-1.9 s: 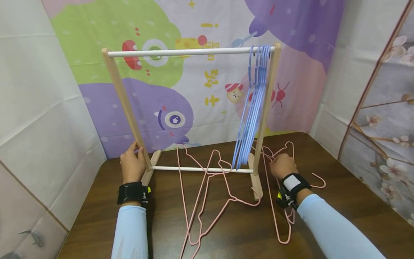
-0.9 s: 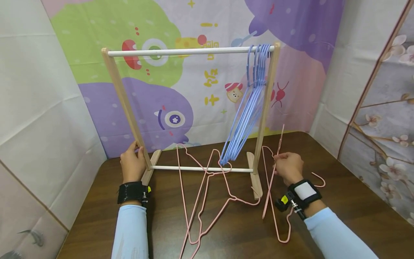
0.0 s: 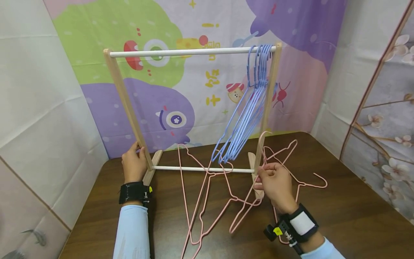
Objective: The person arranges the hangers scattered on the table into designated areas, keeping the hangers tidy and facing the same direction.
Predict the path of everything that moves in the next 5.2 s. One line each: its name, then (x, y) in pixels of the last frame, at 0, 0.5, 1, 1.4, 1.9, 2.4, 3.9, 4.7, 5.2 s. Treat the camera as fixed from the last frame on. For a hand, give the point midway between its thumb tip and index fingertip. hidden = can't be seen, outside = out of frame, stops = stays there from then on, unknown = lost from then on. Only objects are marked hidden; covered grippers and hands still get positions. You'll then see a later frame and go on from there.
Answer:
pink wire hanger: (263, 176) (248, 187) (230, 193) (210, 196) (198, 194) (201, 195) (174, 182) (181, 123) (206, 108)
right hand: (255, 166) (241, 173) (225, 176) (212, 175) (202, 173) (206, 174) (171, 165) (179, 100) (207, 81)

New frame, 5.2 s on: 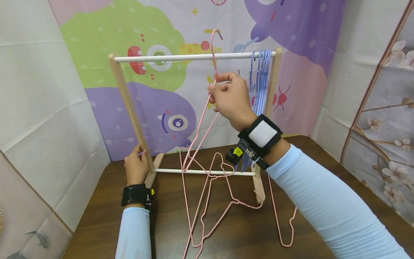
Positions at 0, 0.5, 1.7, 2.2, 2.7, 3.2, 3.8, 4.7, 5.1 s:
pink wire hanger: (208, 112) (227, 106) (225, 111) (229, 116) stops
pink wire hanger: (284, 212) (284, 212) (284, 212) (284, 212) (284, 212) (284, 212) (284, 212) (284, 212) (286, 191)
right hand: (209, 85) (227, 87) (225, 91) (230, 95) (231, 98) (240, 90) (281, 103) (287, 162) (288, 174)

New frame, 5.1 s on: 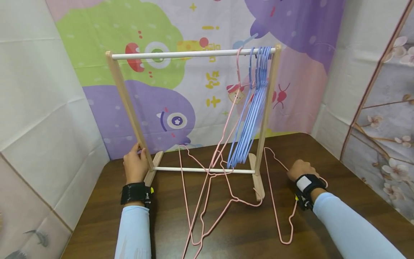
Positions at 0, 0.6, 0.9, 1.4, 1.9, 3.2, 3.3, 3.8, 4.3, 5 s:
pink wire hanger: (285, 190) (284, 188) (283, 185) hidden hidden (271, 186) (266, 188) (230, 192) (197, 195) (165, 189)

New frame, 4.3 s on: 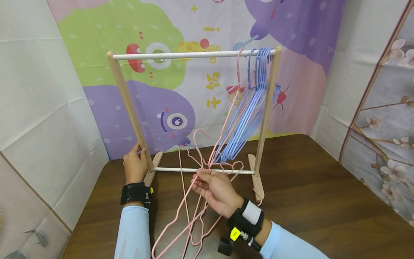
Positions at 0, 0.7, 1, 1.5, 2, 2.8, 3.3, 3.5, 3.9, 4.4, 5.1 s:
pink wire hanger: (197, 194) (166, 188) (165, 187) (170, 155) (199, 114) (220, 115) (222, 119) (232, 116) stops
pink wire hanger: (206, 216) (206, 216) (206, 216) (206, 216) (206, 216) (206, 216) (206, 216) (206, 216) (206, 216) (206, 216) (214, 202)
right hand: (195, 170) (168, 164) (162, 163) (171, 127) (198, 91) (221, 96) (221, 108) (220, 114) (208, 157) (209, 195) (223, 204)

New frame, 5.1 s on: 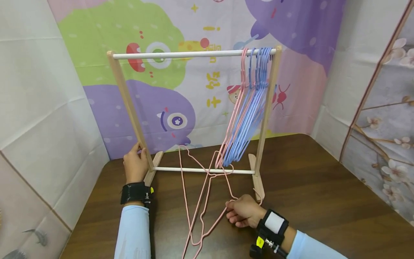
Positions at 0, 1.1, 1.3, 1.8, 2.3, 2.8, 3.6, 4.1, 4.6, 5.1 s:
pink wire hanger: (214, 202) (209, 202) (206, 202) (195, 194) (181, 191) (180, 174) (196, 137) (217, 116) (224, 118) (227, 116)
right hand: (223, 204) (211, 185) (205, 183) (189, 177) (174, 175) (170, 159) (193, 111) (215, 93) (223, 99) (218, 114)

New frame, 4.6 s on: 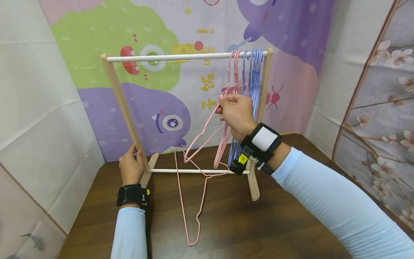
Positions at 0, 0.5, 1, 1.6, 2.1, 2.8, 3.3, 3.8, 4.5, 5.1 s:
pink wire hanger: (193, 187) (193, 187) (193, 187) (193, 187) (191, 185) (191, 185) (182, 184) (178, 187) (157, 168) (177, 130)
right hand: (216, 100) (212, 115) (182, 178) (193, 195) (201, 194) (197, 192) (184, 185) (172, 185) (154, 170) (171, 129)

